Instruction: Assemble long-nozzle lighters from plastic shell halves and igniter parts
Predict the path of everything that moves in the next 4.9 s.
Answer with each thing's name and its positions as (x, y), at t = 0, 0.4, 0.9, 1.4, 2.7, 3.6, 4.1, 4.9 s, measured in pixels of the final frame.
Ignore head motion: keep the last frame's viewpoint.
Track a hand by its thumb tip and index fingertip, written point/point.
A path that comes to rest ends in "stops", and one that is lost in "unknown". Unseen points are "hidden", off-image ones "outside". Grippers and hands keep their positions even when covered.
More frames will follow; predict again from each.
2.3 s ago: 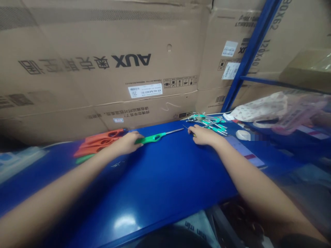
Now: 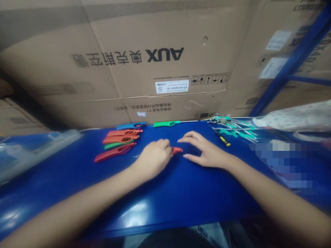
orange lighter shell half (cover): (168, 149) (174, 157) (172, 161) (172, 162) (168, 158) (170, 155) (171, 152) (171, 152)
orange lighter shell half (base): (168, 152) (174, 159) (173, 164) (173, 165) (175, 174) (173, 168) stops
metal nozzle tube with wires: hidden hidden hidden hidden hidden hidden (244, 126) (194, 134)
left hand: (171, 154)/(168, 154) (174, 167)/(179, 152) (169, 167)/(174, 157) (170, 168)/(173, 157) (170, 161)/(171, 153) (162, 163)/(172, 160) (167, 175)/(174, 160) (168, 176)/(175, 164)
right hand: (186, 156)/(178, 145) (186, 166)/(187, 164) (181, 172)/(192, 164) (180, 172)/(191, 166) (184, 169)/(190, 163) (189, 143)/(186, 142) (238, 132)/(235, 127) (194, 137)/(194, 138)

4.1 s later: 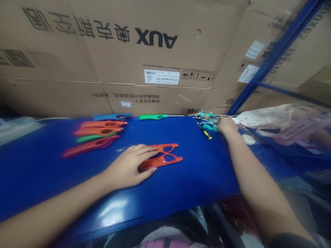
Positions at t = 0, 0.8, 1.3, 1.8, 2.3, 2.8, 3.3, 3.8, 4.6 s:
metal nozzle tube with wires: (223, 122) (182, 127) (183, 136) (180, 148) (179, 147) (181, 156) (184, 155) stops
left hand: (154, 168)/(161, 153) (156, 168)/(163, 157) (156, 165)/(160, 155) (155, 161)/(154, 153) (153, 161)/(159, 152) (151, 158)/(159, 154) (152, 156)/(158, 153) (156, 158)/(161, 156) (156, 157)/(159, 154)
right hand: (218, 127)/(216, 123) (182, 130)/(181, 131) (180, 139)/(184, 139) (178, 150)/(179, 149) (177, 148)/(176, 149) (180, 159)/(175, 157) (184, 158)/(180, 159) (184, 155)/(181, 156) (182, 154)/(183, 156)

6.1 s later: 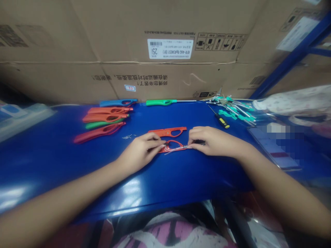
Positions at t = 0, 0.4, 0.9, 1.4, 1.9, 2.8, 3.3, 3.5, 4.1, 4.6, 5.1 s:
left hand: (163, 147)/(168, 145) (163, 149)/(166, 144) (159, 154)/(165, 142) (157, 154)/(166, 144) (163, 154)/(167, 148) (159, 156)/(170, 146) (160, 155)/(169, 151) (160, 155)/(168, 153) (160, 156)/(167, 155) stops
right hand: (190, 146)/(192, 149) (191, 146)/(192, 150) (191, 146)/(193, 150) (190, 146)/(193, 148) (182, 148)/(189, 145) (187, 140)/(188, 141) (187, 147)/(190, 147) (182, 151)/(177, 149) (177, 148)/(177, 147) (180, 150)/(177, 152) (180, 151)/(178, 155)

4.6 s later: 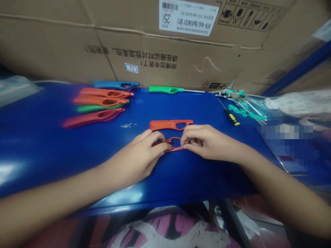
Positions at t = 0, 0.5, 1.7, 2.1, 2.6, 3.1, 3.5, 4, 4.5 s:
metal nozzle tube with wires: (193, 144) (194, 144) (195, 144) (195, 144) (194, 144) (196, 144) (198, 143) (203, 142) (203, 142)
left hand: (163, 152)/(172, 151) (163, 152)/(173, 151) (164, 151)/(169, 145) (163, 150)/(166, 146) (163, 151)/(167, 144) (162, 152)/(172, 147) stops
right hand: (186, 145)/(183, 148) (186, 146)/(184, 151) (188, 146)/(184, 151) (188, 145)/(185, 151) (188, 146)/(185, 151) (188, 145)/(186, 150) (187, 150)/(181, 146) (236, 107)/(228, 102) (227, 99)/(228, 101)

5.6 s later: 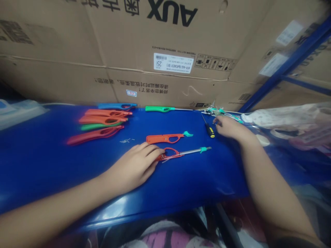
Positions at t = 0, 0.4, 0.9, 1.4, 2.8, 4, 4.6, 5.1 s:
teal plastic trigger: (187, 134) (185, 135) (171, 151) (168, 154) stops
left hand: (156, 161)/(164, 154) (156, 162)/(164, 153) (158, 160)/(163, 155) (159, 163)/(163, 157) (161, 163)/(171, 158) (161, 163)/(169, 160) (160, 163)/(166, 162) (160, 163)/(165, 162)
right hand: (217, 127)/(212, 125) (190, 138)/(191, 139) (180, 151)/(180, 154) (178, 154)/(177, 157) (176, 158)/(176, 160) (175, 163)/(173, 163) (176, 155)/(175, 156) (179, 156)/(177, 158)

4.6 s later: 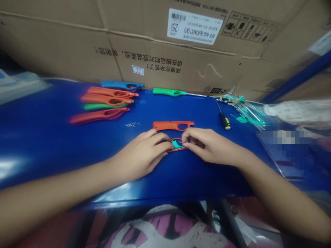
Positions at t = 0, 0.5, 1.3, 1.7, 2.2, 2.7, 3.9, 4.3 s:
left hand: (167, 152)/(173, 151) (167, 152)/(172, 150) (168, 152)/(175, 151) (168, 152)/(174, 152) (168, 153)/(174, 152) (163, 151)/(164, 147) (163, 149)/(169, 146) (161, 149)/(169, 144)
right hand: (185, 145)/(184, 146) (189, 146)/(186, 148) (190, 146)/(188, 151) (189, 149)/(187, 153) (184, 148)/(181, 149) (185, 156)/(173, 144) (234, 111)/(233, 102) (234, 103)/(238, 100)

